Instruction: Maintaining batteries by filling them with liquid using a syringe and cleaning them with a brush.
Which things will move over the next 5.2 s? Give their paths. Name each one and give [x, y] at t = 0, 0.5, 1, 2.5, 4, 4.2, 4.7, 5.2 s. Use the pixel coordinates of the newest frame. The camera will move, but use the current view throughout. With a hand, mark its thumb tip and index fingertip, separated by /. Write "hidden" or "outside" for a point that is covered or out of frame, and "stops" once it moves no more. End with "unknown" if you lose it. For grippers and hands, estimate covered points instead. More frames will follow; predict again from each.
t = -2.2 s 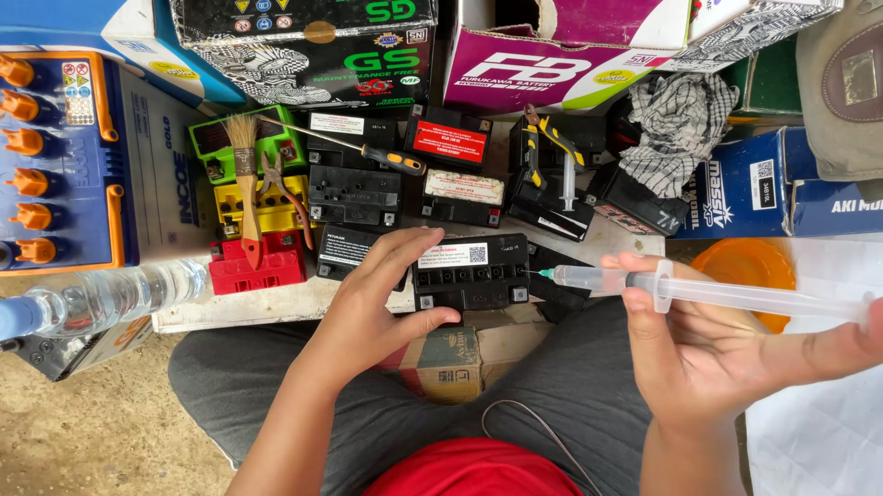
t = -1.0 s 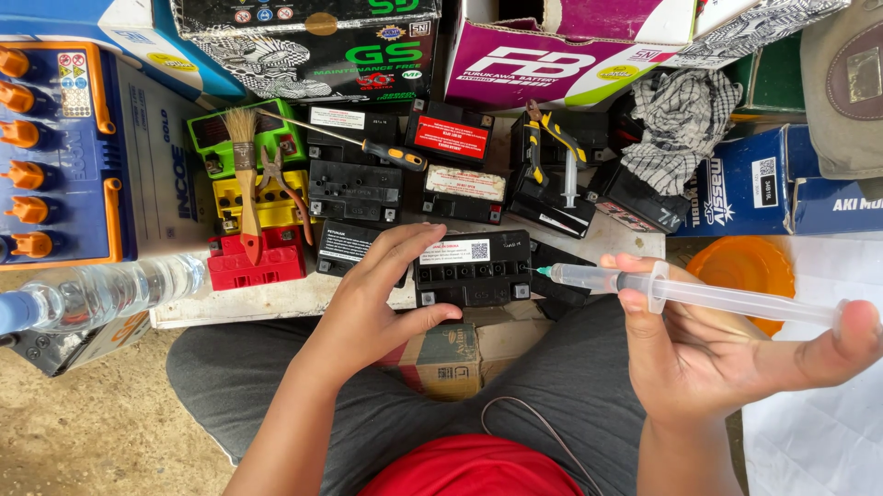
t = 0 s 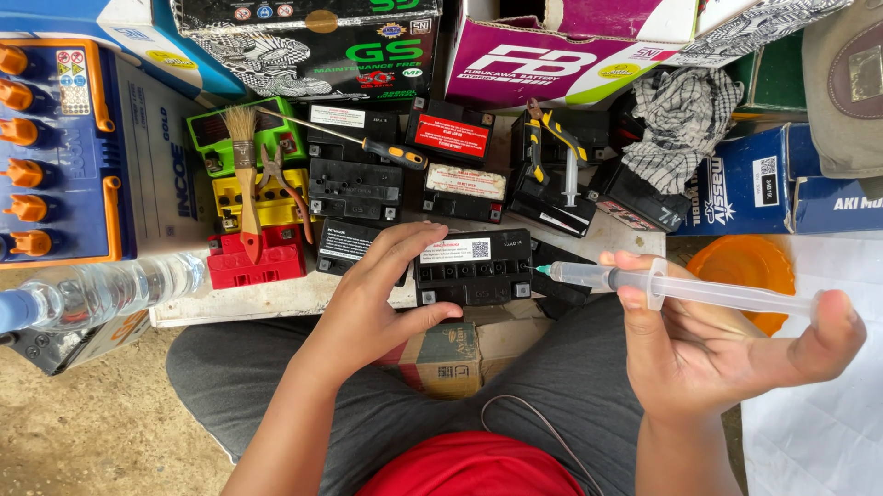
clear syringe with green needle hub: [654, 285] [649, 284] [646, 282] [649, 300] [620, 291] [620, 293] [622, 292] [662, 322]
right hand: [650, 277]/[816, 311] [646, 276]/[807, 304] [639, 277]/[790, 289] [644, 293]/[836, 338] [617, 293]/[753, 309] [615, 292]/[751, 304] [616, 287]/[765, 313] [659, 309]/[854, 398]

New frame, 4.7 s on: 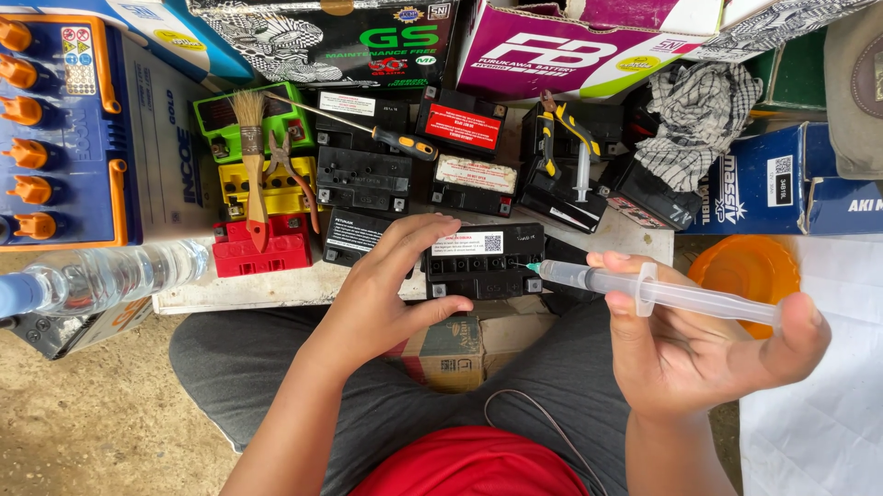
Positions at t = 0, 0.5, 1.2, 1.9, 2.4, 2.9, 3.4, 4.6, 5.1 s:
clear syringe with green needle hub: [643, 289] [681, 321] [631, 298] [624, 295] [620, 295] [619, 295] [623, 287] [599, 297] [598, 296]
right hand: [633, 284]/[799, 315] [676, 307]/outside [620, 292]/[779, 336] [614, 294]/[762, 326] [611, 296]/[752, 320] [611, 296]/[744, 322] [609, 294]/[751, 290] [591, 298]/[714, 332] [592, 296]/[708, 335]

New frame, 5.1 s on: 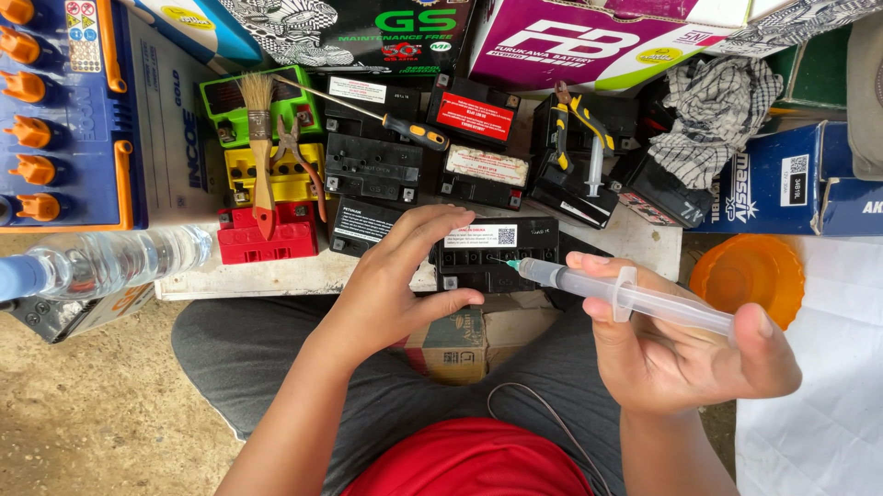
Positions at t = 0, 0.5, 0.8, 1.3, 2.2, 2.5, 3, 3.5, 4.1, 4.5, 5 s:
clear syringe with green needle hub: [621, 293] [620, 293] [617, 294] [646, 310] [595, 293] [594, 292] [592, 290] [587, 290] [586, 289] [616, 304] [577, 293]
right hand: [611, 293]/[741, 336] [610, 294]/[732, 330] [607, 294]/[727, 325] [643, 303]/[795, 347] [591, 295]/[701, 332] [591, 292]/[701, 331] [591, 290]/[693, 326] [590, 288]/[686, 321] [588, 288]/[683, 314] [609, 305]/[734, 327] [570, 299]/[676, 322]

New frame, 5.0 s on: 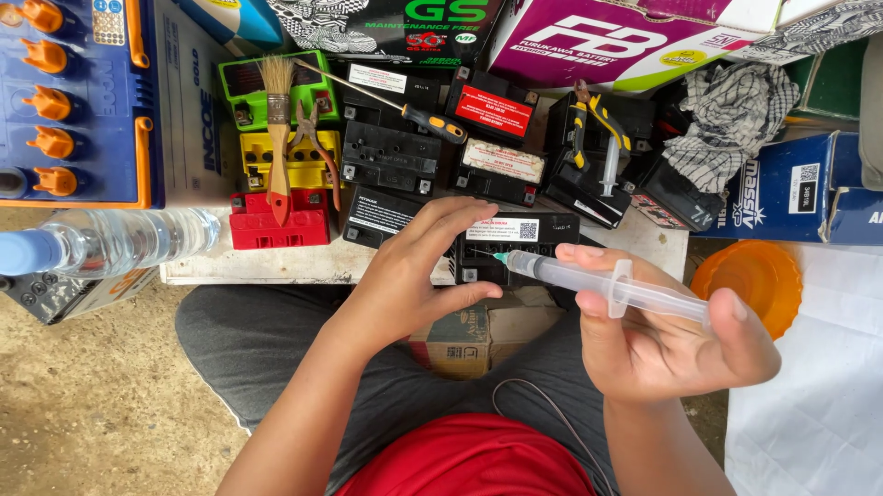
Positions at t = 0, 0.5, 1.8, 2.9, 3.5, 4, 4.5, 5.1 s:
clear syringe with green needle hub: [610, 287] [590, 283] [586, 278] [696, 259] outside outside outside outside
left hand: [498, 291]/[493, 208] [498, 292]/[492, 209] [497, 292]/[494, 210] [500, 291]/[496, 210] [511, 288]/[509, 197] [669, 394]/[729, 374] [726, 402]/[767, 390] [721, 392]/[761, 382]
right hand: [599, 292]/[717, 317] [585, 287]/[692, 311] [587, 279]/[685, 291] [712, 261]/[869, 253] outside outside outside outside

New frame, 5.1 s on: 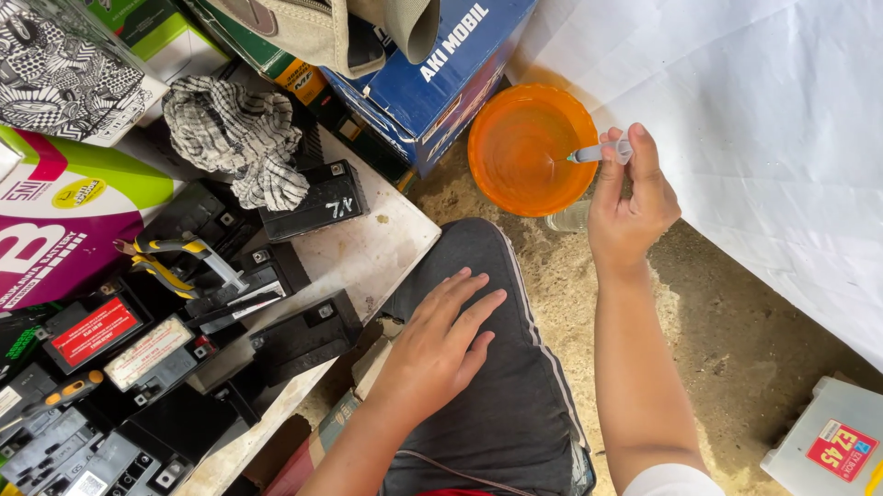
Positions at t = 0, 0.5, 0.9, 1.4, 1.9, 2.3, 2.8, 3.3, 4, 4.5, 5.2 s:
clear syringe with green needle hub: [602, 153] [600, 148] [597, 148] [427, 264] [207, 374] [121, 338] [121, 334] [133, 336] stops
black battery with white QR label: [121, 477] [121, 477] [121, 477] [121, 477] [121, 477] [121, 477] [120, 480] [120, 480] [227, 447] [438, 297] [537, 165]
left hand: [487, 332]/[500, 296] [481, 333]/[492, 298] [479, 329]/[492, 293] [432, 392]/[436, 359] outside outside [182, 495]/[30, 479] outside/[85, 468] outside/[131, 446] [440, 355]/[393, 266] [575, 137]/[491, 137]
right hand: [614, 151]/[637, 131] [617, 142]/[634, 122] [615, 141]/[631, 122] [439, 291]/[429, 298] [255, 426]/[252, 425] [153, 375]/[157, 393] [188, 346]/[148, 373] [182, 355]/[118, 371] [309, 461]/[324, 331] [442, 342]/[440, 290] [547, 176]/[510, 204]

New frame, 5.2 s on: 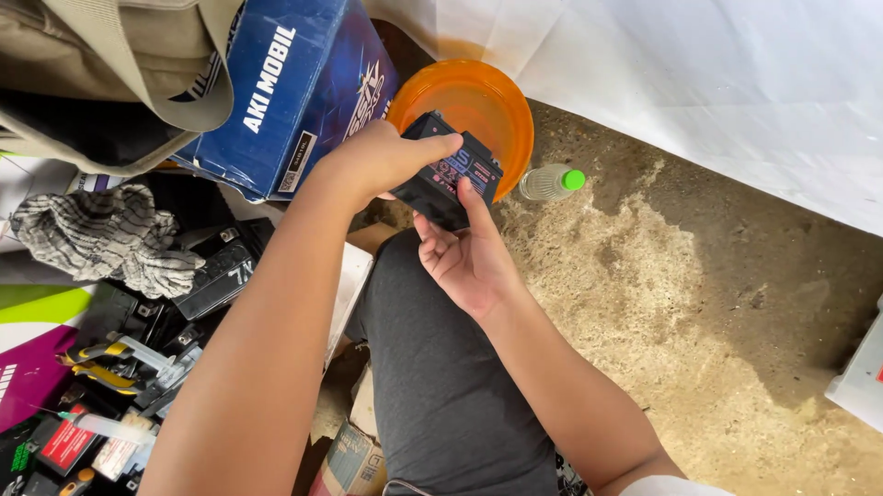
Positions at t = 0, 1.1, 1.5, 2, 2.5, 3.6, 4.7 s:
black battery with white QR label: [447, 172] [436, 193] [427, 239] [423, 232] [448, 148] [429, 189] outside
left hand: [467, 138]/[398, 150] [426, 228]/[393, 151] [415, 308]/[377, 204] [413, 287]/[378, 192] [463, 149]/[405, 96] [408, 228]/[363, 150] outside
right hand: [465, 179]/[442, 214] [437, 232]/[435, 205] [432, 283]/[436, 227] [425, 278]/[421, 240] [472, 180]/[437, 181] [441, 216]/[437, 203] outside/[131, 486]

